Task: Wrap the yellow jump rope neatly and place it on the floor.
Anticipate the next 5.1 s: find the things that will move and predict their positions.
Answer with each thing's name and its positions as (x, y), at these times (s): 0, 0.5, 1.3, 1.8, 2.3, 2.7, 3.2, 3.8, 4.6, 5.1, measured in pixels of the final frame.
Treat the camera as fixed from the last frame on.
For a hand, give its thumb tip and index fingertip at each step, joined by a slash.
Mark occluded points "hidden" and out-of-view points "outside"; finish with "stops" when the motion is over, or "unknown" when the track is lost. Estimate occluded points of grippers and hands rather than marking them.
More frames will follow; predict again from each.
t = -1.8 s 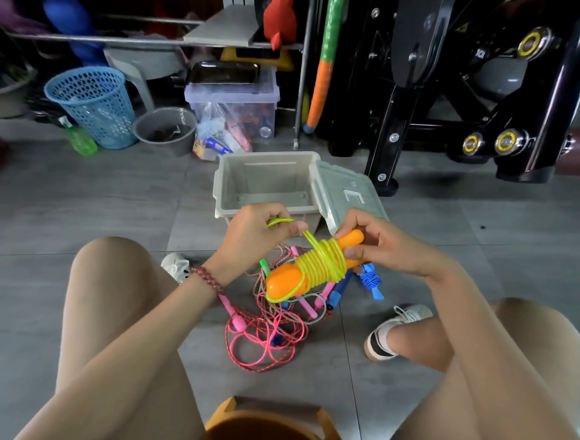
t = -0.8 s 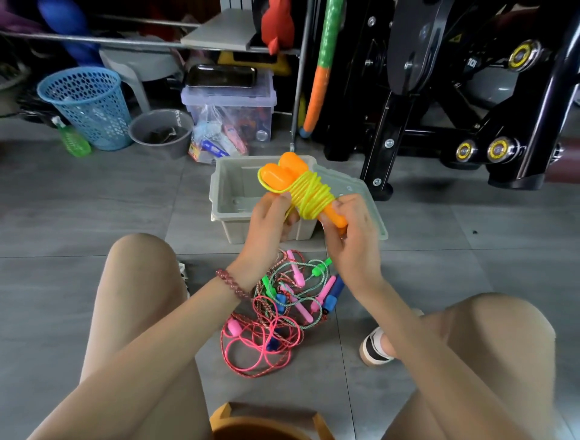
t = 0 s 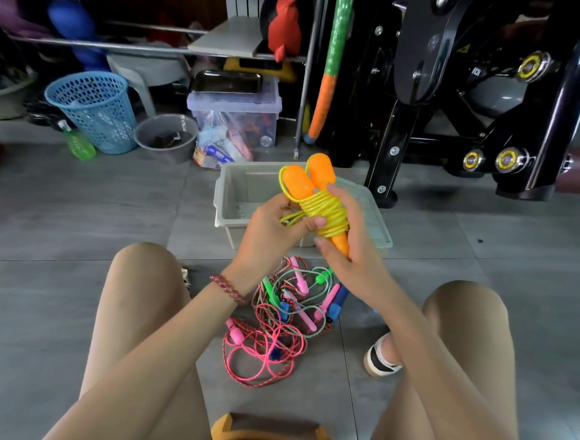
yellow jump rope with orange handles: (321, 207) (321, 204) (341, 210) (394, 259) (412, 279) (408, 281) (397, 280) (390, 278) (404, 278) (420, 302)
left hand: (326, 219)/(318, 205) (314, 210)/(303, 218) (338, 216)/(330, 216) (386, 265)/(377, 264) (411, 274)/(424, 269) (407, 276)/(418, 268) (403, 280)/(405, 269) (388, 276)/(394, 266) (406, 268)/(411, 265) (412, 289)/(420, 290)
right hand: (317, 238)/(327, 189) (315, 231)/(327, 190) (341, 233)/(347, 181) (390, 282)/(400, 255) (432, 280)/(426, 272) (418, 282)/(422, 279) (413, 279)/(409, 268) (404, 275)/(404, 269) (416, 263)/(413, 266) (425, 285)/(426, 289)

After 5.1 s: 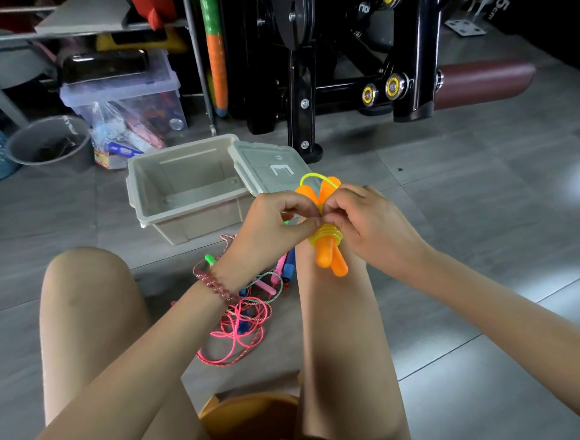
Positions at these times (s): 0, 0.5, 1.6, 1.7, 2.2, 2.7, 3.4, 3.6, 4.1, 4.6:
yellow jump rope with orange handles: (324, 231) (312, 237) (289, 231) (288, 231) (288, 231) (303, 236) (290, 243) (290, 237) (288, 246) (291, 242)
left hand: (316, 222)/(321, 221) (315, 233)/(314, 229) (285, 218)/(281, 216) (281, 215)/(280, 214) (282, 215)/(278, 217) (298, 217)/(300, 224) (303, 224)/(300, 224) (301, 224)/(309, 225) (292, 250)/(297, 236) (289, 245)/(298, 229)
right hand: (325, 214)/(328, 218) (323, 223)/(318, 220) (291, 214)/(291, 215) (290, 211)/(290, 212) (294, 216)/(291, 217) (317, 220)/(321, 221) (290, 237)/(306, 242) (292, 236)/(302, 243) (300, 244)/(309, 252) (305, 243)/(312, 248)

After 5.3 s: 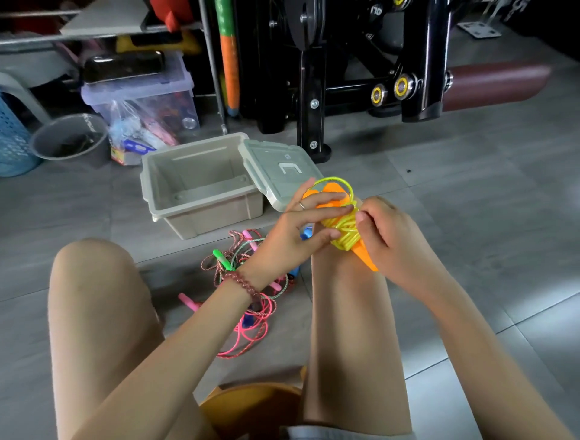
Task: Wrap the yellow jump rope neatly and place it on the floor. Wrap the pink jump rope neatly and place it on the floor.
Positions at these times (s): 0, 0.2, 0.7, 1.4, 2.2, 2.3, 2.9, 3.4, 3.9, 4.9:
yellow jump rope with orange handles: (343, 227) (340, 195) (340, 209) (336, 230) (339, 244) stops
pink jump rope: (248, 327) (248, 327) (248, 327) (248, 327) (242, 239) (241, 227) (264, 208) (311, 171) (246, 184) (274, 161)
left hand: (341, 228)/(346, 204) (344, 204)/(316, 150) (302, 213)/(305, 188) (272, 240)/(283, 236) (234, 267)/(244, 262) (233, 268)/(243, 263) (266, 245)/(267, 234) (231, 245)/(239, 252) (241, 191)/(250, 194) (259, 211)/(265, 203)
right hand: (360, 213)/(362, 224) (362, 190)/(365, 207) (341, 218)/(346, 216) (339, 242)/(342, 235) (286, 271)/(283, 265) (289, 262)/(286, 256) (264, 216)/(263, 213) (312, 141)/(302, 149) (241, 192)/(236, 175) (261, 151)/(265, 156)

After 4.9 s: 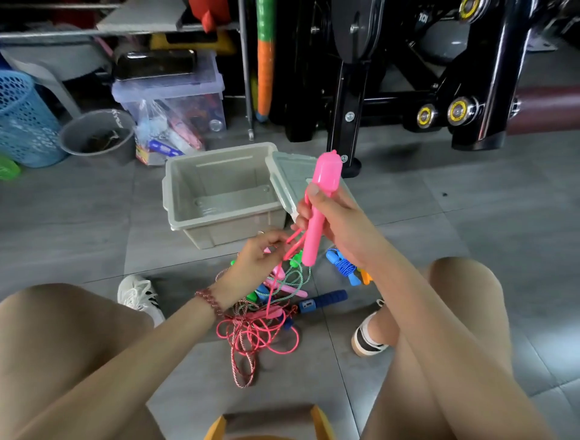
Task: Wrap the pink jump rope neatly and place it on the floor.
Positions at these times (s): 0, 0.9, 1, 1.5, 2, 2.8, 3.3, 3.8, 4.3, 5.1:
pink jump rope: (319, 209) (280, 208) (250, 227) (273, 239) (295, 229) (299, 247) (294, 248) (256, 287) (317, 228) (256, 285)
left hand: (288, 247)/(297, 241) (241, 223)/(250, 220) (254, 227)/(260, 226) (270, 249)/(275, 259) (240, 247)/(237, 249) (257, 286)/(260, 296) (227, 233)/(228, 229) (255, 246)/(256, 228) (239, 289)/(238, 295) (270, 258)/(265, 254)
right hand: (302, 189)/(307, 195) (295, 208)/(292, 181) (274, 230)/(269, 205) (282, 217)/(273, 200) (292, 228)/(284, 198) (300, 213)/(289, 191) (296, 227)/(294, 207) (267, 259)/(260, 222) (314, 208)/(312, 170) (273, 252)/(263, 216)

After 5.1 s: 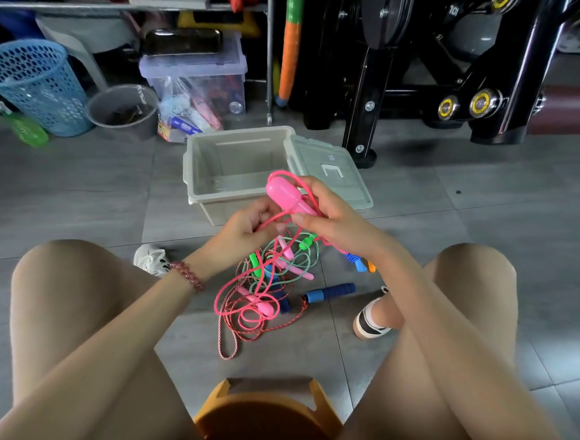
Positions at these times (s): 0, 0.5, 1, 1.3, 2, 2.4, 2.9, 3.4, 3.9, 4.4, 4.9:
pink jump rope: (295, 207) (365, 169) (319, 214) (307, 223) (342, 189) (308, 211) (347, 175) (292, 206) (298, 207) (280, 209) (291, 206)
left hand: (288, 225)/(283, 220) (238, 257)/(240, 261) (286, 210)/(288, 206) (295, 232)/(299, 214) (262, 213)/(271, 211) (284, 196)/(281, 196) (240, 249)/(246, 255) (255, 213)/(265, 170) (260, 209)/(259, 151) (256, 194)/(205, 129) (261, 199)/(224, 156)
right hand: (292, 218)/(285, 184) (357, 169)/(365, 140) (313, 221)/(305, 196) (302, 233)/(293, 204) (338, 192)/(342, 178) (301, 216)/(295, 189) (339, 175)/(344, 152) (299, 201)/(305, 178) (334, 207)/(331, 183) (279, 217)/(272, 178) (288, 211)/(281, 171)

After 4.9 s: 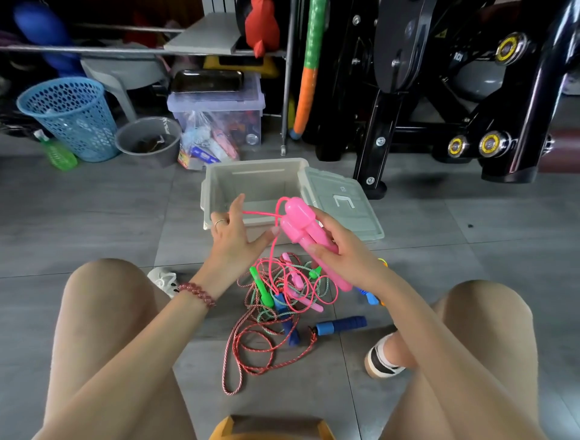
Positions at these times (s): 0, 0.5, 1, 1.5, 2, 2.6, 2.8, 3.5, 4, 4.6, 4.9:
pink jump rope: (308, 238) (295, 239) (300, 250) (298, 247) (304, 256) (298, 249) (304, 229) (303, 241) (296, 283) (292, 267) (320, 216)
left hand: (279, 230)/(246, 188) (292, 219)/(291, 208) (291, 219)/(295, 203) (283, 216)/(292, 204) (296, 228)/(292, 213) (293, 223)/(293, 209) (263, 197)/(284, 203) (296, 252)/(286, 252) (293, 269)/(289, 264) (295, 240)/(297, 238) (305, 238)/(300, 209)
right hand: (305, 243)/(300, 205) (293, 257)/(296, 205) (305, 262)/(303, 234) (301, 262)/(294, 224) (310, 264)/(296, 232) (307, 274)/(302, 238) (313, 259)/(310, 219) (318, 256)/(297, 222) (317, 291)/(298, 273) (309, 290)/(293, 219) (324, 237)/(343, 185)

